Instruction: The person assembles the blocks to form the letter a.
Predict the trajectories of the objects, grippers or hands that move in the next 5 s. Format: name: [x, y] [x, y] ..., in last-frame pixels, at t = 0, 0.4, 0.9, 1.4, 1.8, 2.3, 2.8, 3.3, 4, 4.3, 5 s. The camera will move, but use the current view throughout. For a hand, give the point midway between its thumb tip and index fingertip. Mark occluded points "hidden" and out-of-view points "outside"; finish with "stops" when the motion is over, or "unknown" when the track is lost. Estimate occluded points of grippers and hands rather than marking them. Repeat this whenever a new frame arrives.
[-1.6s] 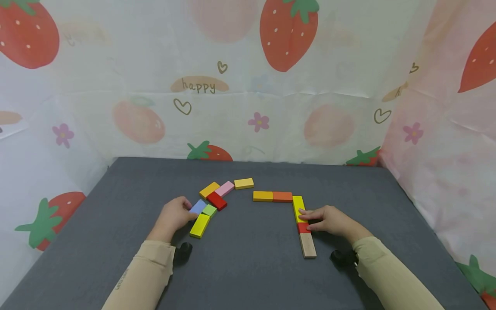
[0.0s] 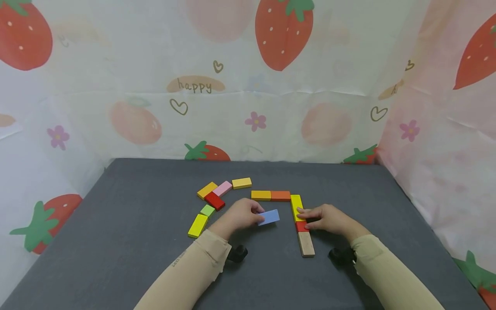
blue block: [268, 217] [279, 224] [282, 222] stops
left hand: [261, 213] [272, 218] [274, 218] [276, 218] [277, 217] [277, 217] [273, 214] [264, 209] [206, 204] [196, 211] [200, 222]

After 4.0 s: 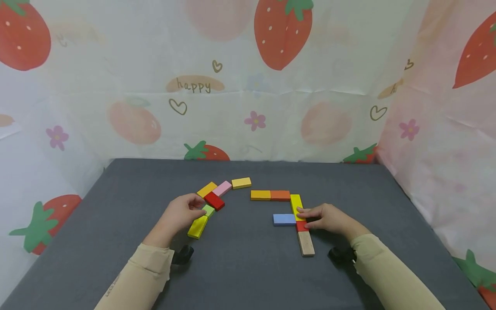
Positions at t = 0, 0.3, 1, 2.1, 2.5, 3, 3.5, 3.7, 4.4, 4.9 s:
bright yellow block: [198, 227] [198, 227] [199, 226] [205, 223] [218, 214] [242, 214] [256, 218] [259, 218] stops
left hand: [206, 204] [196, 211] [200, 222] [206, 219] [216, 210] [238, 209] [252, 212] [254, 212] stops

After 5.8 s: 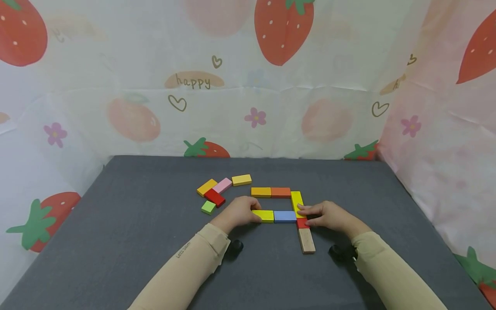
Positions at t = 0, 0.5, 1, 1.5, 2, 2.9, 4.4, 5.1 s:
left hand: [258, 211] [264, 212] [272, 213] [272, 215] [272, 213] [221, 185] [206, 187] [201, 187]

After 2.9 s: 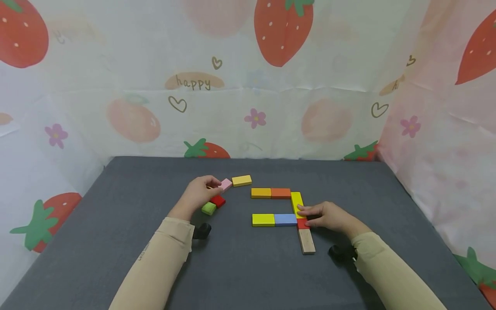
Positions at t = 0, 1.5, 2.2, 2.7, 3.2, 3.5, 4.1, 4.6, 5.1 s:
yellow-orange block: hidden [208, 187] [204, 189] [207, 188] [225, 208] [235, 220] [239, 226] stops
left hand: [222, 186] [207, 187] [201, 187] [205, 188] [222, 205] [231, 216] [235, 221] [236, 221] [239, 222]

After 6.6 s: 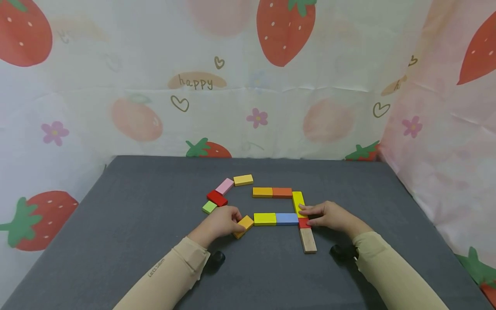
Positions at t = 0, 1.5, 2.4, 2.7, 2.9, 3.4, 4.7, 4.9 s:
long red block: [217, 198] [217, 198] [218, 199] [220, 198] [219, 198] [225, 211] [235, 252] [236, 254]
left hand: [240, 221] [217, 195] [215, 190] [216, 189] [216, 188] [222, 200] [231, 237] [231, 238]

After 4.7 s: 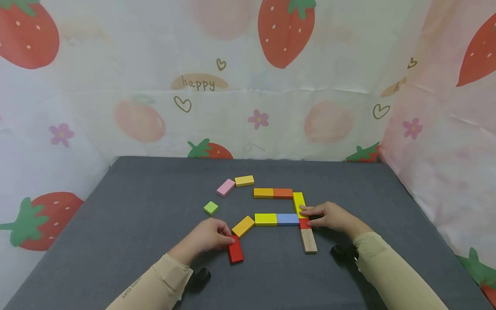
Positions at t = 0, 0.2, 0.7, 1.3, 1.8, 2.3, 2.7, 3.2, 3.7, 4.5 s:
left hand: [230, 235] [230, 236] [230, 236] [231, 238] [227, 228] [222, 197] [218, 183] [221, 184] [223, 187] [224, 189]

